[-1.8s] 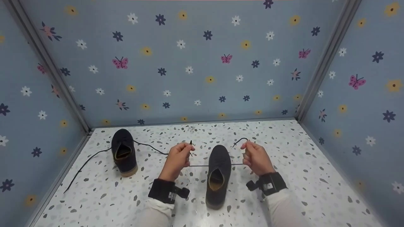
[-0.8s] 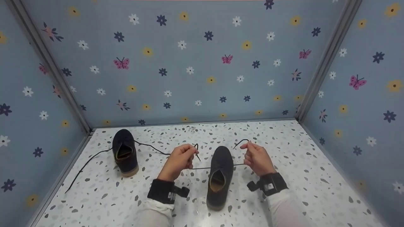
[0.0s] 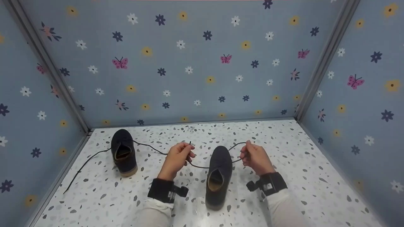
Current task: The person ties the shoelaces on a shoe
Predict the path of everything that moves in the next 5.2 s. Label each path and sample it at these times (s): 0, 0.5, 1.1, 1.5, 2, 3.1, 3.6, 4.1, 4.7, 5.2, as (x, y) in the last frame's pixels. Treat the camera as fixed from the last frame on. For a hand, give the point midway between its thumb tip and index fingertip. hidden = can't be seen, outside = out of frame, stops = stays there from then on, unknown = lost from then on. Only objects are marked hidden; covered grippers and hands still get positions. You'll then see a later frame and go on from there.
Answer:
black shoelace: (219, 165) (219, 165) (219, 165) (217, 163) (210, 162) (206, 166) (205, 165) (207, 163) stops
left hand: (189, 145) (193, 146) (195, 158) (195, 160) (193, 157) (192, 155) (194, 155) (193, 156) (198, 163) (196, 157)
right hand: (239, 143) (235, 147) (232, 141) (217, 136) (212, 139) (206, 168) (207, 167) (211, 161) (215, 157) (219, 151)

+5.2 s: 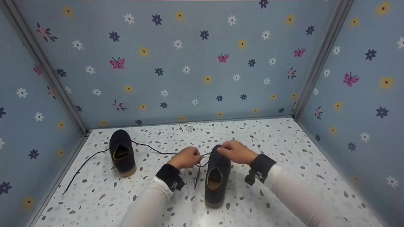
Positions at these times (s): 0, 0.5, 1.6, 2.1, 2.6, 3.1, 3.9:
black shoelace: (206, 160) (206, 159) (217, 161) (212, 162) (213, 159) (213, 160) (214, 162)
left hand: (195, 156) (193, 153) (213, 168) (204, 155) (207, 147) stops
right hand: (217, 150) (218, 150) (219, 148) (218, 148) (216, 148) (215, 149) (218, 158)

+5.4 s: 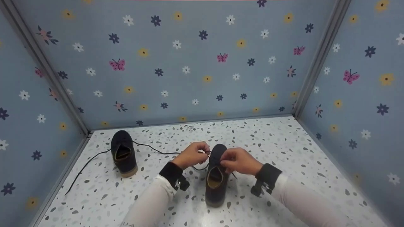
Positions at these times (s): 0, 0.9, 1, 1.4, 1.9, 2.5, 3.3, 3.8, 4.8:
left hand: (203, 153) (202, 152) (201, 152) (201, 154) (200, 156) (200, 160) (200, 161) (201, 162) (207, 166)

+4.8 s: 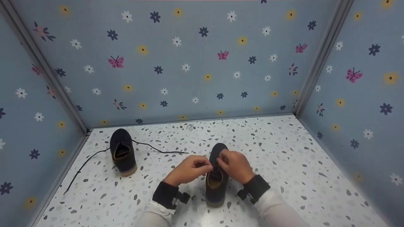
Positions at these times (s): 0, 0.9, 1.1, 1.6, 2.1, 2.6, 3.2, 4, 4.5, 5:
left hand: (207, 166) (207, 155) (208, 156) (210, 157) (209, 156) (208, 155) (210, 157) (209, 156) (207, 155) (205, 154)
right hand: (215, 157) (215, 157) (214, 158) (215, 158) (214, 158) (215, 159) (215, 159) (221, 165) (220, 169) (225, 161)

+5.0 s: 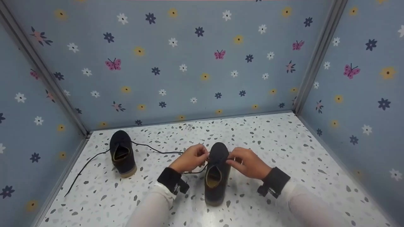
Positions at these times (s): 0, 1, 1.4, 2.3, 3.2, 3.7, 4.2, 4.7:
left hand: (204, 154) (201, 154) (200, 155) (201, 158) (198, 156) (198, 157) stops
right hand: (223, 160) (227, 152) (230, 156) (232, 154) (233, 152) (235, 150) (239, 150) (240, 147)

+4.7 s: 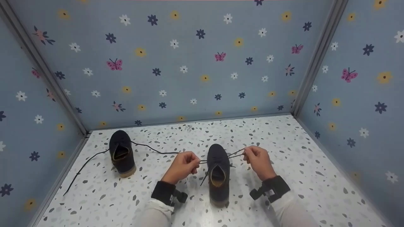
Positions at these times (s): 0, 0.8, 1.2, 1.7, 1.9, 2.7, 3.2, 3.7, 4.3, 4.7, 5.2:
dark navy suede shoe: (218, 174) (220, 174) (220, 174) (220, 175) (220, 175) (220, 174) (220, 174) (220, 173) (228, 150) (243, 138) (248, 135)
black shoelace: (218, 160) (219, 160) (219, 161) (219, 161) (219, 162) (220, 163) (220, 163) (219, 162) (227, 143) (242, 129) (248, 125)
left hand: (195, 159) (196, 160) (197, 161) (196, 159) (195, 158) (179, 146) (151, 143) (121, 141) (110, 153) stops
right hand: (239, 148) (242, 148) (240, 150) (237, 153) (237, 151) (218, 187) (220, 195) (222, 193) (232, 170) (243, 150) (246, 141)

